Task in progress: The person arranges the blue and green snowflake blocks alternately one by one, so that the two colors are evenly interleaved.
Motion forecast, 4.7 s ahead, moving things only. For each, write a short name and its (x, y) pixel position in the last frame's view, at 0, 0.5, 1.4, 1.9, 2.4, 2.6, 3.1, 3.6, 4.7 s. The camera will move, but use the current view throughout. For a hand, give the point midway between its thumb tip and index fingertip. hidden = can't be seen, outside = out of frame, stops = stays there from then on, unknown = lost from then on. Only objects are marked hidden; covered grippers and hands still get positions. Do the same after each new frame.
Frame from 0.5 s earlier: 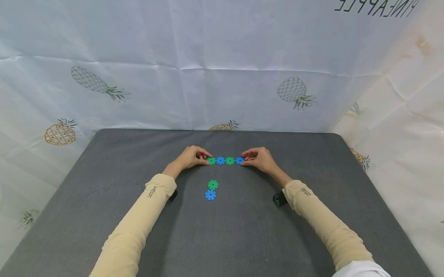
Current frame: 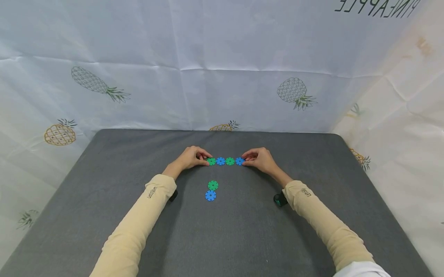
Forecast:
right hand: (243, 162) (243, 162) (240, 169) (228, 179) (217, 185) (213, 186) stops

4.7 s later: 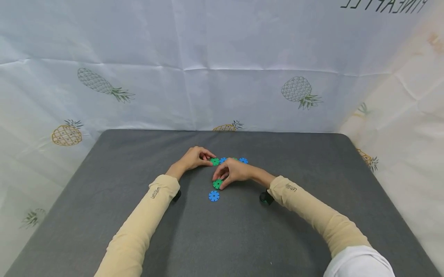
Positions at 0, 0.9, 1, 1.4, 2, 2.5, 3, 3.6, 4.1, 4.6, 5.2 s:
green snowflake block: (218, 184) (228, 177) (230, 176) (237, 172) (249, 169) (259, 168) (260, 163) (255, 160) stops
right hand: (216, 186) (227, 179) (229, 177) (236, 174) (249, 171) (259, 170) (260, 164) (255, 161) stops

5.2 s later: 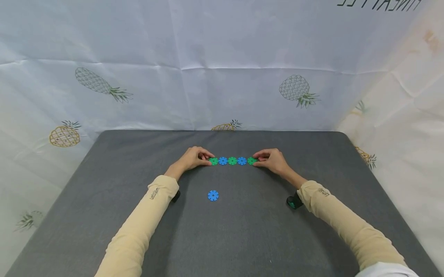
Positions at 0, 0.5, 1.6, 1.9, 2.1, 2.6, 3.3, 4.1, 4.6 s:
right hand: (254, 162) (253, 162) (242, 174) (234, 180) (228, 185) (215, 191) (212, 194) (211, 197) (210, 198)

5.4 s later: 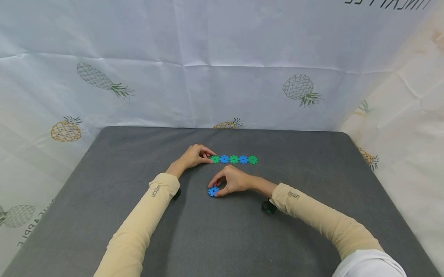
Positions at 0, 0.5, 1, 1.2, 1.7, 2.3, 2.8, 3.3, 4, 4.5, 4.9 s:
blue snowflake block: (213, 192) (218, 182) (232, 175) (237, 172) (249, 166) (263, 163) (267, 162) (264, 159) stops
right hand: (210, 194) (217, 183) (231, 177) (237, 173) (250, 167) (264, 164) (267, 163) (266, 160) stops

